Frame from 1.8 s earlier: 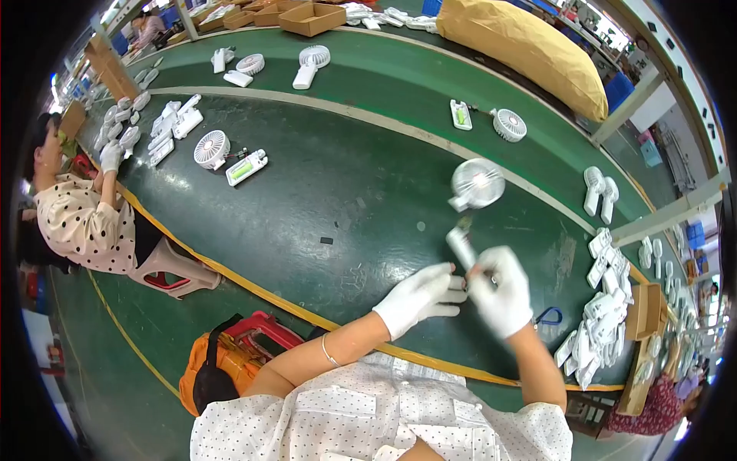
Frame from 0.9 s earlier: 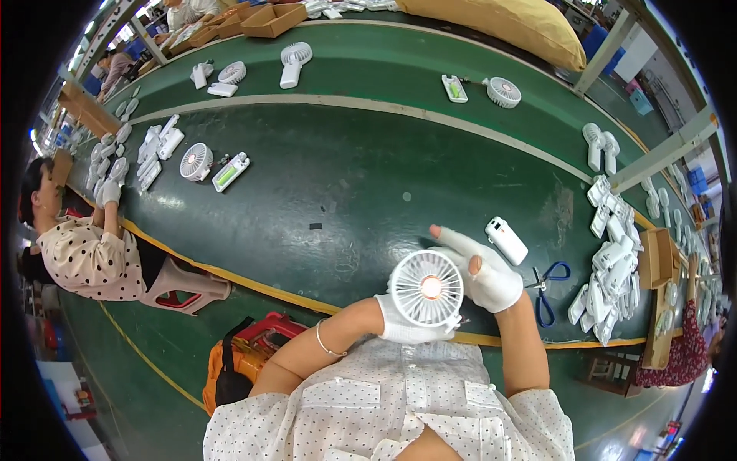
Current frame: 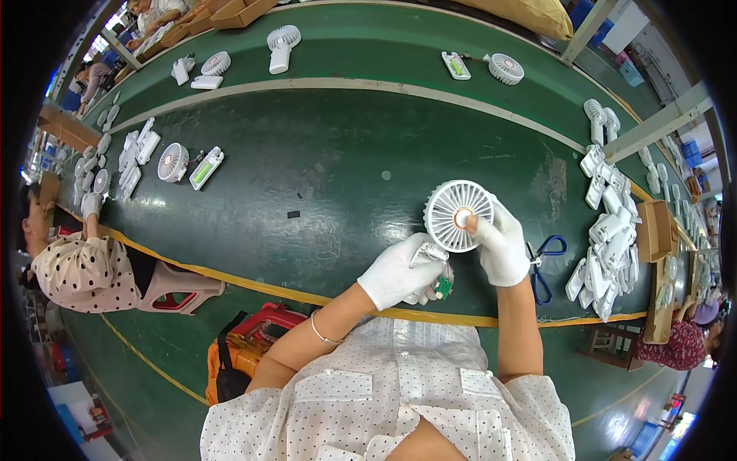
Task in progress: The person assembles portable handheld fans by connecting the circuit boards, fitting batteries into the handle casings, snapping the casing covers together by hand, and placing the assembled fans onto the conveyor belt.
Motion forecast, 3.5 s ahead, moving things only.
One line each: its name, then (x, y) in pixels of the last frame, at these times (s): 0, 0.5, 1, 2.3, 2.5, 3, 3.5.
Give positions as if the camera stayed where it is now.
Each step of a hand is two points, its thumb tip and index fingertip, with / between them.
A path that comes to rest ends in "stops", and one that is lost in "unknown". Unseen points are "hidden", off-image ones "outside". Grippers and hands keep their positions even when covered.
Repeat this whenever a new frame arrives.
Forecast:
white handheld fan: (449, 234) (428, 227) (438, 232) stops
left hand: (442, 265)/(443, 257) (423, 230)/(432, 238) (431, 246)/(439, 249) (434, 246)/(442, 248) (428, 237)/(444, 248) stops
right hand: (469, 216)/(461, 205) (458, 265)/(448, 248) (445, 260)/(430, 243) (455, 255)/(450, 247) (451, 258)/(454, 246) (453, 258)/(444, 241) (453, 254)/(445, 239)

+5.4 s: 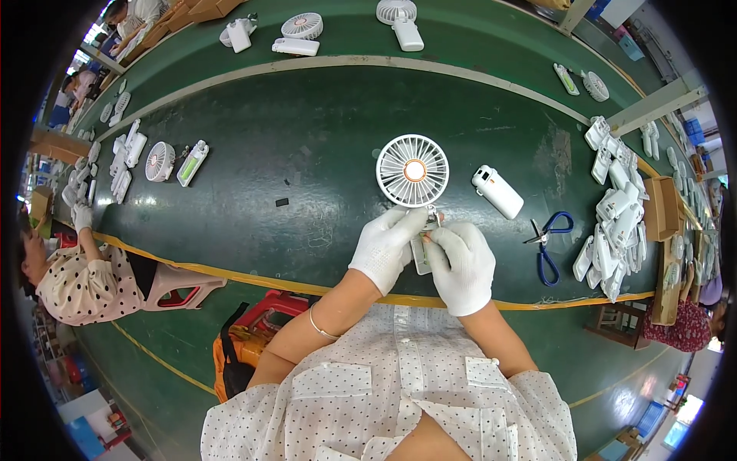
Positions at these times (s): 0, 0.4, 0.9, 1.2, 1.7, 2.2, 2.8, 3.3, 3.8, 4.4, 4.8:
white handheld fan: (417, 198) (410, 198) (416, 185) (417, 184) (423, 220) (444, 188) (497, 33) stops
white handle cover: (497, 191) (497, 191) (437, 229) (432, 224) (436, 262) (446, 229) hidden hidden hidden hidden hidden
white handheld fan: (299, 35) (299, 35) (299, 35) (299, 35) (299, 35) (299, 35) (375, 28) (382, 64) (401, 204) (476, 221) (499, 218)
left hand: (418, 212)/(428, 210) (419, 228)/(426, 213) (420, 224)/(424, 202) (427, 232)/(433, 190) (431, 249)/(435, 221) (439, 227)/(448, 202) (411, 208)/(426, 197) (406, 206)/(419, 196) (435, 252)/(443, 223) (456, 286)/(470, 245) (423, 242)/(428, 186)
right hand: (431, 241)/(436, 231) (464, 229)/(463, 210) (445, 255)/(454, 217) (431, 252)/(438, 222) (420, 279)/(417, 265) (447, 241)/(435, 245) (395, 45)/(410, 30) (437, 100)/(423, 101) (422, 286)/(413, 292) (488, 203)/(459, 173) (526, 225)/(494, 178)

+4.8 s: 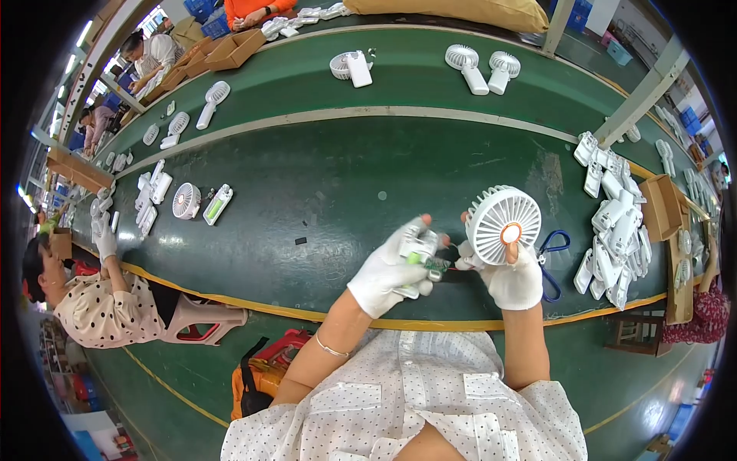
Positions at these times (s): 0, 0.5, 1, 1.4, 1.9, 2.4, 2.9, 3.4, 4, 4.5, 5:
white handheld fan: (484, 239) (452, 250) (418, 227) (419, 232) (403, 234) (428, 245) (429, 251) (443, 262) (431, 256) (425, 256) (422, 254)
left hand: (426, 270)/(429, 222) (438, 276)/(441, 260) (421, 251)/(424, 248) (420, 253)/(417, 244) (405, 248)/(415, 240) (427, 266)/(425, 254) (420, 272)/(418, 259) (429, 291)/(426, 279) (428, 266)/(435, 273) (420, 260)/(435, 270) (417, 260)/(429, 270)
right hand: (513, 243)/(485, 207) (467, 242)/(456, 230) (433, 264)/(435, 242) (423, 274)/(429, 266) (431, 278)/(426, 278) (457, 266)/(442, 263) (454, 284)/(441, 263) (448, 298)/(440, 286) (448, 283)/(444, 270) (450, 275)/(446, 260) (433, 282)/(425, 272)

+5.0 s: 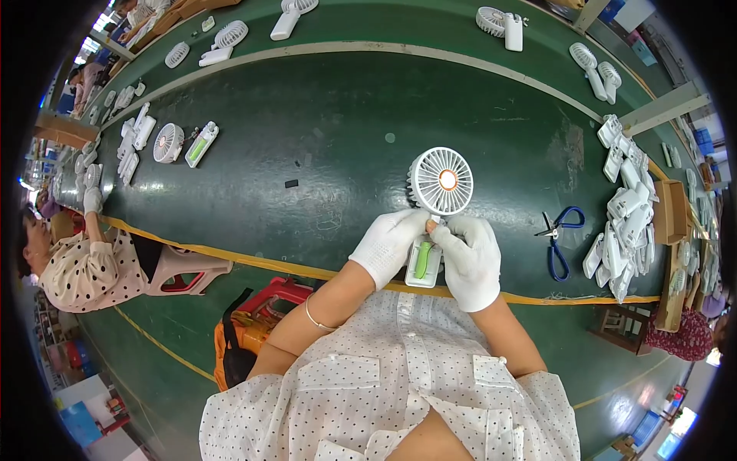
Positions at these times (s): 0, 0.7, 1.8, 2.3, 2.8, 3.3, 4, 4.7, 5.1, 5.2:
white handheld fan: (434, 210) (424, 201) (416, 194) (429, 201) (406, 197) (429, 191) (420, 187) (461, 201) stops
white handle cover: hidden hidden (532, 143) (511, 153) (483, 168) (471, 216) (452, 226) (458, 259) (458, 241) (462, 239)
left hand: (424, 215)/(435, 227) (428, 213)/(434, 220) (421, 209)/(433, 211) (428, 211)/(436, 217) (412, 205)/(423, 209) (426, 190)/(449, 191) (442, 208)/(452, 191) (461, 245)/(472, 209) (465, 254)/(461, 215) (472, 247)/(464, 213)
right hand: (440, 242)/(433, 230) (437, 250)/(433, 242) (553, 143)/(556, 128) (442, 166)/(440, 132) (481, 178)/(491, 139) (477, 231)/(485, 200) (449, 253)/(450, 229) (461, 273)/(437, 268) (422, 259)/(421, 229) (426, 248)/(429, 220)

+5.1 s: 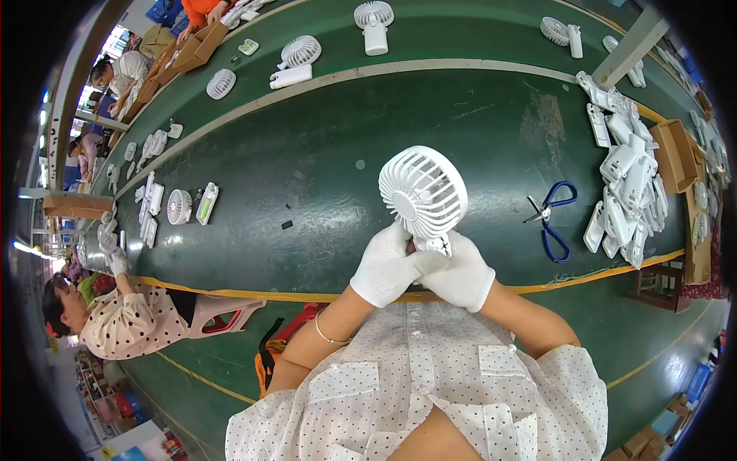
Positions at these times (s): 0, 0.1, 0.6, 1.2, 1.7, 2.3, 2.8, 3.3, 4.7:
white handheld fan: (426, 213) (429, 211) (439, 208) (387, 189) (400, 196) (404, 198) (410, 197) (404, 197) (395, 157)
white handle cover: (440, 247) (443, 244) (428, 226) (413, 206) (488, 133) (488, 133) (488, 133) (488, 133) (416, 190)
left hand: (444, 259)/(438, 221) (448, 252)/(440, 219) (422, 218)/(438, 225) (374, 189)/(404, 191) (389, 191)/(416, 201) (401, 203)/(416, 202) (409, 211)/(423, 214) (411, 219)/(421, 215) (414, 199)/(418, 168)
right hand: (408, 270)/(403, 243) (409, 260)/(406, 234) (432, 258)/(422, 252) (410, 222)/(416, 190) (425, 215)/(416, 205) (427, 209)/(420, 201) (434, 214)/(430, 207) (438, 226)/(425, 218) (419, 216)/(420, 186)

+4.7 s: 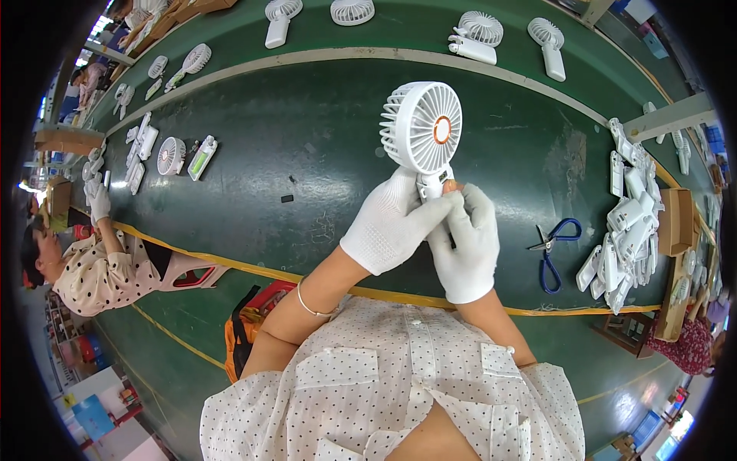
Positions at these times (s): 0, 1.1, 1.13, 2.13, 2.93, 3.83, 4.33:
white handheld fan: (426, 156) (448, 197) (449, 201) (412, 178) (417, 196) (416, 199) (422, 196)
white handle cover: (441, 196) (451, 238) (451, 240) (436, 209) (555, 135) (558, 138) (538, 160)
left hand: (437, 204)/(447, 173) (443, 252)/(453, 207) (445, 251)/(452, 208) (421, 205)/(431, 213) (408, 190)/(426, 207) (425, 208)/(433, 215) (419, 201)/(435, 210)
right hand: (435, 220)/(445, 193) (428, 263)/(412, 247) (422, 264)/(408, 246) (428, 218)/(447, 183) (438, 224)/(435, 213) (560, 151)/(576, 136) (499, 205)/(499, 191)

